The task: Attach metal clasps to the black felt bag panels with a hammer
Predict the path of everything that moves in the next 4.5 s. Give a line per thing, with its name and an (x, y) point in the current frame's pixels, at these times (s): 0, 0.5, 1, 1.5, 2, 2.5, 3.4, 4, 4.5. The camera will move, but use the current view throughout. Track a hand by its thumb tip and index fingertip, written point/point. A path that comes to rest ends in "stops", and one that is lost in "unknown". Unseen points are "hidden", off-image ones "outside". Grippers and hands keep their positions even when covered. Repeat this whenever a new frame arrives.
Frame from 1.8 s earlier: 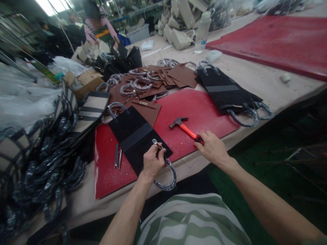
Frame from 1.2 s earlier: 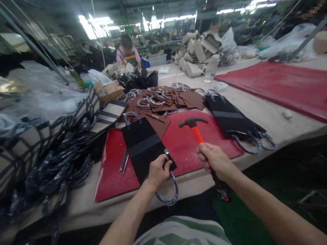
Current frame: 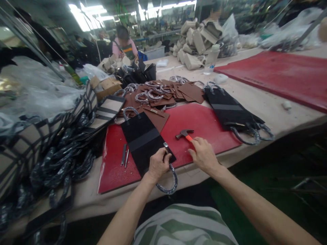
black felt bag panel with handles: (145, 140) (145, 140) (145, 142) (147, 140) (152, 135) (152, 137) (153, 136) stops
pronged metal punch: (167, 149) (142, 143) (130, 150) (119, 157) stops
left hand: (169, 155)/(170, 155) (147, 143)/(149, 145) unknown
right hand: (190, 151)/(189, 146) (167, 168)/(169, 153) (170, 159)/(166, 155) (171, 159)/(171, 159) (171, 157)/(170, 159) (171, 159)/(167, 163) (168, 167)/(164, 155) stops

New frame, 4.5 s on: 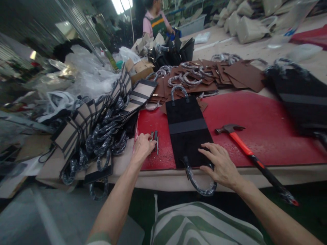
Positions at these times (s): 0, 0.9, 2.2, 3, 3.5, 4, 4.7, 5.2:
claw hammer with orange and black handle: (250, 154) (250, 154) (250, 154) (250, 154) (249, 154) (273, 148) (244, 166) (242, 153)
flat dark metal chisel: (155, 138) (158, 139) (184, 151) (190, 155) stops
left hand: (154, 140)/(151, 139) (156, 143)/(154, 145) (188, 155)/(186, 152) (192, 157)/(194, 156) stops
right hand: (201, 164)/(198, 150) (201, 167)/(199, 151) (202, 167)/(199, 151) (203, 168)/(199, 152) (240, 154)/(242, 150) (255, 153)/(256, 165) (233, 167)/(240, 172) (219, 154)/(220, 141)

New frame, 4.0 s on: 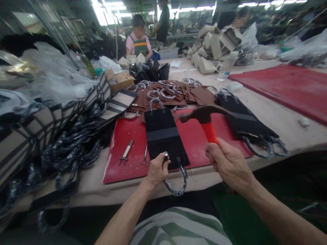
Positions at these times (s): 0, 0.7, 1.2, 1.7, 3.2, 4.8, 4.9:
claw hammer with orange and black handle: (216, 146) (203, 163) (204, 154) (203, 153) (203, 153) (251, 142) (251, 161)
flat dark metal chisel: (167, 157) (168, 157) (171, 156) (171, 150) (179, 149) (174, 158) (173, 159)
right hand: (204, 149)/(206, 158) (195, 164)/(200, 168) (188, 156)/(188, 146) (175, 168)/(175, 150) (176, 166)/(175, 150) (225, 154)/(232, 164) (233, 162)/(229, 171)

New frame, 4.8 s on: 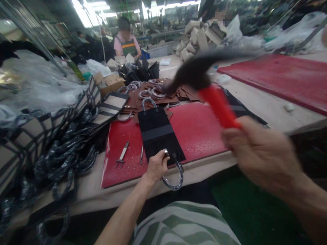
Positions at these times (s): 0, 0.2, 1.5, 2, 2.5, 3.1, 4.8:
claw hammer with orange and black handle: (234, 131) (235, 148) (197, 143) (197, 143) (197, 143) (197, 143) (230, 145)
flat dark metal chisel: (166, 154) (166, 155) (133, 146) (133, 152) stops
thin round metal punch: (142, 154) (142, 154) (142, 154) (143, 150) (144, 149) (160, 152) (166, 155)
left hand: (167, 158)/(169, 155) (167, 158)/(169, 155) (136, 150)/(134, 150) (146, 152)/(142, 157) (147, 146)/(145, 148) (161, 153)/(164, 154) (165, 157)/(167, 155)
right hand: (211, 144)/(218, 153) (218, 151)/(216, 160) (171, 162)/(170, 147) (171, 161)/(170, 147) (171, 162)/(170, 147) (171, 163)/(170, 147) (213, 149)/(214, 155)

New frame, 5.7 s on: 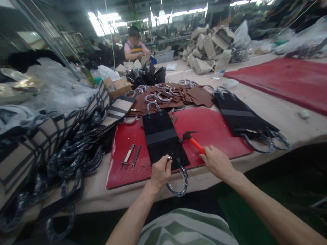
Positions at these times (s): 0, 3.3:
claw hammer with orange and black handle: (205, 154) (201, 144)
left hand: (170, 161)/(172, 159) (142, 156)/(142, 153)
right hand: (202, 153)/(203, 153) (183, 163)/(175, 155)

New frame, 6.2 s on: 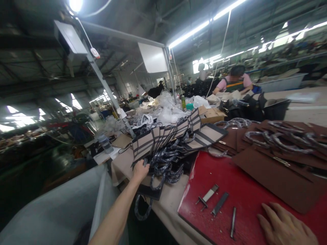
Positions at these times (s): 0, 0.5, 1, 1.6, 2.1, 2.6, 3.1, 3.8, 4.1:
black felt bag panel with handles: (142, 145) (141, 145) (160, 131) (291, 220) (286, 217) (292, 218) stops
pronged metal punch: (208, 196) (208, 196) (208, 196) (208, 196) (208, 196) (208, 196) (208, 196) (213, 195) (249, 223)
left hand: (148, 164)/(144, 164) (145, 161)/(143, 164) (147, 143)/(151, 150) outside outside outside (199, 197)/(194, 199) (227, 210)/(219, 206) (268, 241)/(263, 236)
right hand: (264, 220)/(259, 213) (264, 217)/(261, 208) (262, 215)/(261, 206) outside outside outside outside outside outside

